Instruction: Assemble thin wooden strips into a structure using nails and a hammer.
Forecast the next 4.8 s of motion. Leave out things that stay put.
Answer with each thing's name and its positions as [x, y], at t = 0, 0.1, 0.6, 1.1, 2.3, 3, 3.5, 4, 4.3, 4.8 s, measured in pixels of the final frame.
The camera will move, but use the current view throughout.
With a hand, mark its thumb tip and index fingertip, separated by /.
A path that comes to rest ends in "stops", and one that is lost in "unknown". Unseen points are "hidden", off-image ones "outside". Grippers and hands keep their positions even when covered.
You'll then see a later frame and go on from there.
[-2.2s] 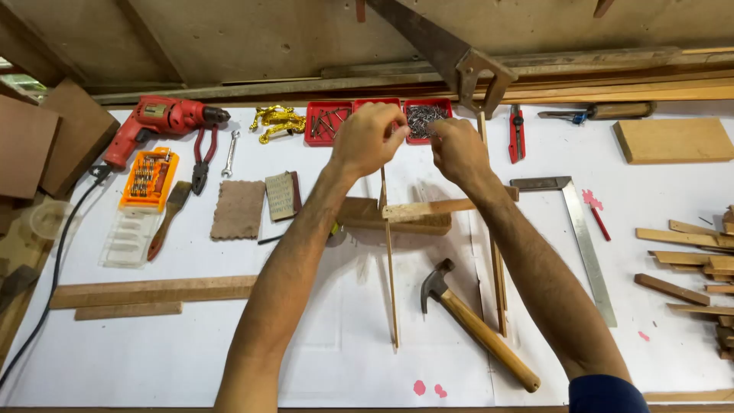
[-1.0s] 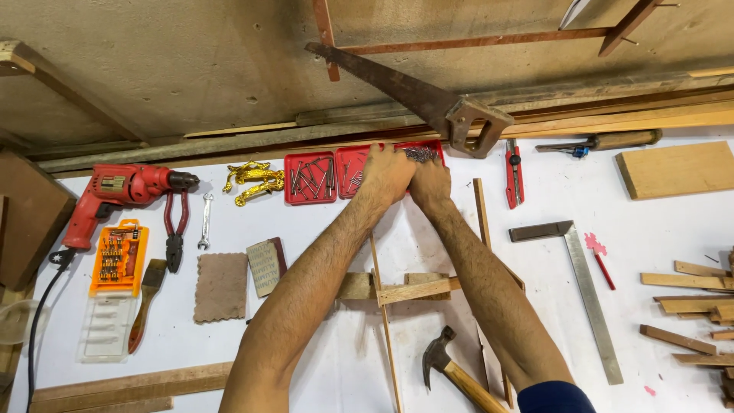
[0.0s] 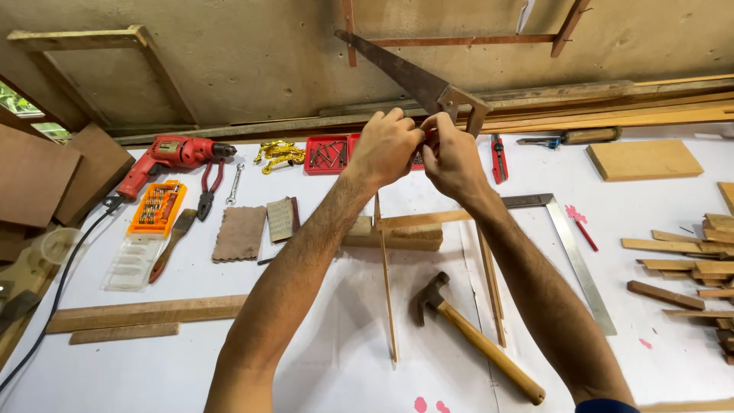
claw hammer with wooden handle: [474, 334] [474, 334] [464, 300] [459, 313] [424, 268] [424, 268] [419, 261] [418, 240] [413, 235] [412, 234]
cross of two thin wooden strips: [385, 270] [385, 270] [372, 219] [376, 229] stops
wooden strip frame with two crosspieces: [481, 229] [481, 229] [481, 229] [481, 229] [481, 229] [481, 229] [466, 216] stops
left hand: [409, 147]/[414, 144] [413, 146]/[418, 144] [368, 206]/[361, 202] [367, 204]/[361, 203] [376, 224]/[371, 220] [377, 226]/[373, 223] [375, 227]/[370, 222] [375, 229]/[371, 229] [368, 224]/[363, 220] [369, 212]/[363, 208]
right hand: [426, 144]/[428, 128] [428, 146]/[430, 130] [431, 265]/[442, 246] [427, 268]/[428, 266] [392, 225]/[397, 226] [394, 225]/[398, 222] [389, 229]/[401, 220] [386, 216]/[395, 195] [383, 215]/[396, 199] [382, 215]/[394, 201]

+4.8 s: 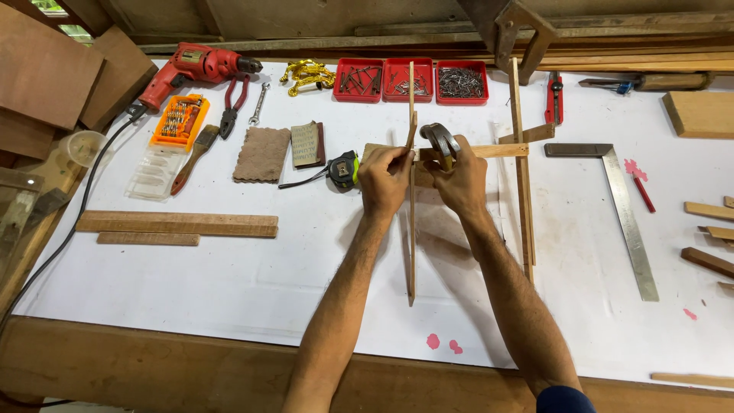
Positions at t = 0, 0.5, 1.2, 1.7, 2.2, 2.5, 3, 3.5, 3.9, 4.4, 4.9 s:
claw hammer with wooden handle: [456, 181] [456, 182] [462, 207] [458, 209] [464, 203] [468, 182] stops
left hand: [411, 153]/[405, 148] [413, 156]/[407, 151] [413, 155]/[409, 151] [412, 157]/[410, 152] [415, 158]/[410, 152] [414, 161]/[408, 154] [425, 182]/[402, 162] [421, 178]/[407, 155] stops
right hand: [424, 160]/[440, 146] [426, 162]/[440, 145] [437, 177]/[442, 175] [430, 182]/[435, 177] [437, 174]/[445, 174] [441, 168]/[453, 146] [437, 168]/[453, 155] [442, 162]/[453, 148] stops

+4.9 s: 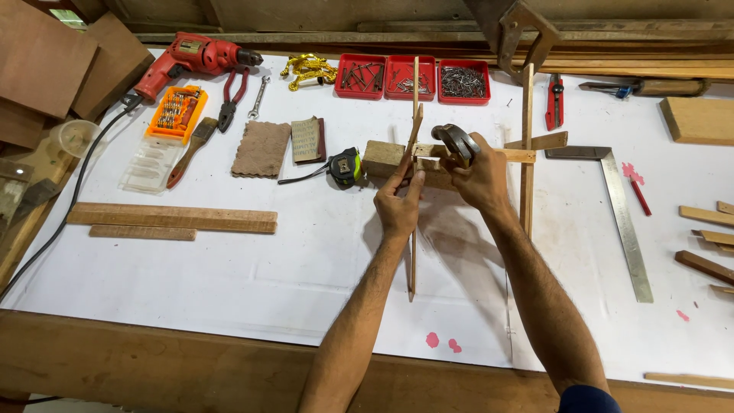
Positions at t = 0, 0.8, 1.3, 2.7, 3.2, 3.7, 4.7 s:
claw hammer with wooden handle: [470, 177] [469, 178] [468, 178] [470, 177] [471, 179] [467, 207] [460, 191]
left hand: [421, 175]/[409, 154] [422, 174]/[408, 154] [421, 174]/[405, 150] [421, 172]/[410, 150] [424, 177]/[426, 149] stops
right hand: [442, 158]/[453, 145] [441, 157]/[452, 149] [441, 157]/[454, 149] [438, 156]/[451, 141] [441, 159]/[452, 142] [455, 154]/[447, 165] [442, 169]/[449, 158]

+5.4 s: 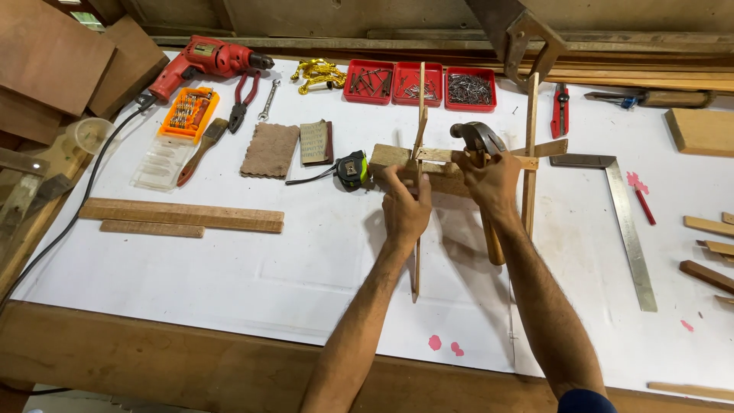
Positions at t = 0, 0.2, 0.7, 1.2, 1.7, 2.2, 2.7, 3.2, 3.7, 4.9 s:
claw hammer with wooden handle: [485, 192] [487, 193] [484, 196] [463, 191] [467, 189] [468, 190] [463, 188] [489, 214] [477, 253] [444, 262]
thick wooden block: [422, 171] [422, 171] [422, 171] [422, 171] [422, 171] [422, 171] [422, 171] [422, 171] [422, 171] [421, 153]
cross of two thin wooden strips: [419, 181] [417, 182] [414, 183] [415, 182] [417, 182] [416, 180] [412, 181] [411, 179] [411, 178] [425, 130]
wooden strip frame with two crosspieces: [530, 171] [530, 171] [528, 173] [526, 168] [526, 168] [526, 168] [526, 168] [526, 168] [526, 168] [524, 129]
left hand: [425, 177]/[405, 166] [423, 163]/[425, 174] [425, 159]/[424, 190] [424, 158]/[427, 184] [427, 158]/[423, 193] [424, 157]/[419, 189] [423, 159]/[420, 192] [424, 172]/[422, 188] [414, 159]/[417, 177] [426, 119]/[429, 152]
right hand: [453, 154]/[466, 141] [453, 155]/[465, 148] [453, 161]/[469, 149] [445, 172]/[451, 161] [448, 169]/[457, 157] [452, 172]/[459, 156] [448, 172]/[451, 160] [469, 199]/[480, 190] [433, 234]/[447, 227] [436, 189]/[438, 163]

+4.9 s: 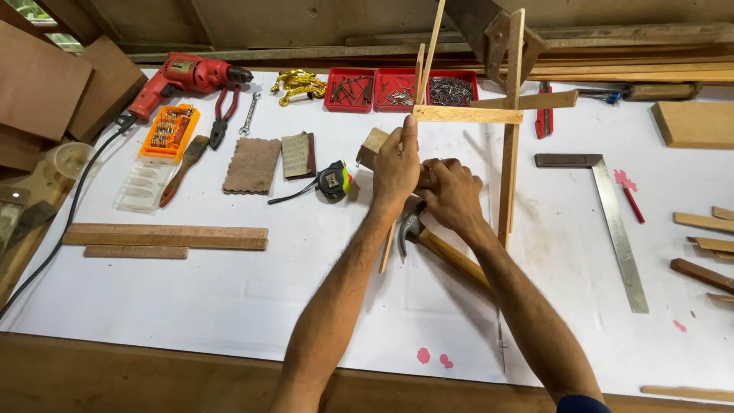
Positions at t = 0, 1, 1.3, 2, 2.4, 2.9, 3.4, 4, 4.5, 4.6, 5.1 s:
thick wooden block: [401, 163] [417, 126] [420, 106] outside outside outside [312, 120] [421, 128] [454, 180] stops
cross of two thin wooden strips: [411, 132] [430, 124] [434, 112] [420, 119] [397, 154] [306, 191] [310, 176] [339, 156] [383, 149] [396, 146] [444, 130]
wooden strip frame with two crosspieces: [510, 128] [538, 125] [530, 113] [461, 147] [510, 178] [433, 165] [424, 174] [470, 117] [517, 155] [519, 155] [559, 170]
left hand: [410, 121]/[416, 153] [433, 105]/[431, 154] [435, 107]/[429, 152] [424, 111]/[426, 161] [399, 141]/[408, 182] [317, 183]/[318, 195] [321, 173]/[322, 188] [331, 146]/[355, 154] [381, 135]/[397, 140] [395, 130]/[409, 137] [448, 117]/[453, 140]
right hand: [425, 190]/[426, 164] [417, 174]/[427, 151] [422, 185]/[435, 150] [443, 150]/[433, 118] [461, 141]/[453, 128] [355, 162]/[359, 132] [371, 188]/[371, 143] [415, 135]/[403, 83] [447, 154]/[446, 107] [448, 152]/[448, 96] [486, 121]/[496, 97]

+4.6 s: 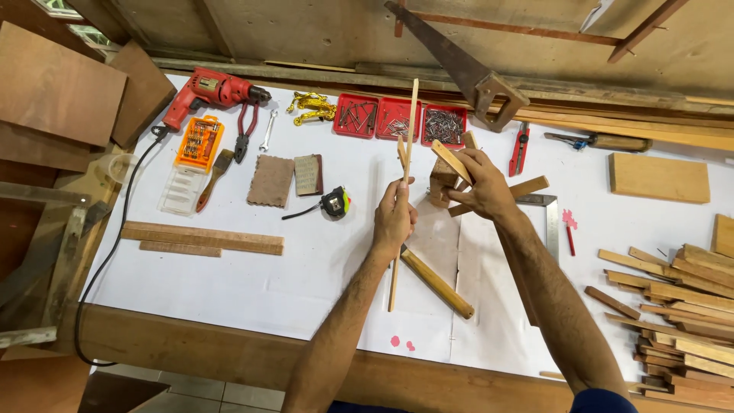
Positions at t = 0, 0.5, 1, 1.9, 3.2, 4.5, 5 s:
cross of two thin wooden strips: [404, 193] [443, 183] [454, 184] [495, 172] [477, 186] stops
wooden strip frame with two crosspieces: [498, 212] [527, 224] [524, 231] [562, 234] [510, 240] [541, 194] [544, 204]
left hand: [404, 184]/[416, 182] [447, 176]/[450, 189] [456, 179]/[461, 190] [496, 175]/[493, 181] [485, 183]/[466, 195] [483, 176]/[460, 179] [484, 173]/[465, 166]
right hand: [445, 196]/[450, 152] [479, 174]/[492, 149] [474, 196]/[488, 160] [533, 181]/[535, 192] [485, 187]/[490, 178] [486, 147]/[492, 137] [493, 146]/[495, 137]

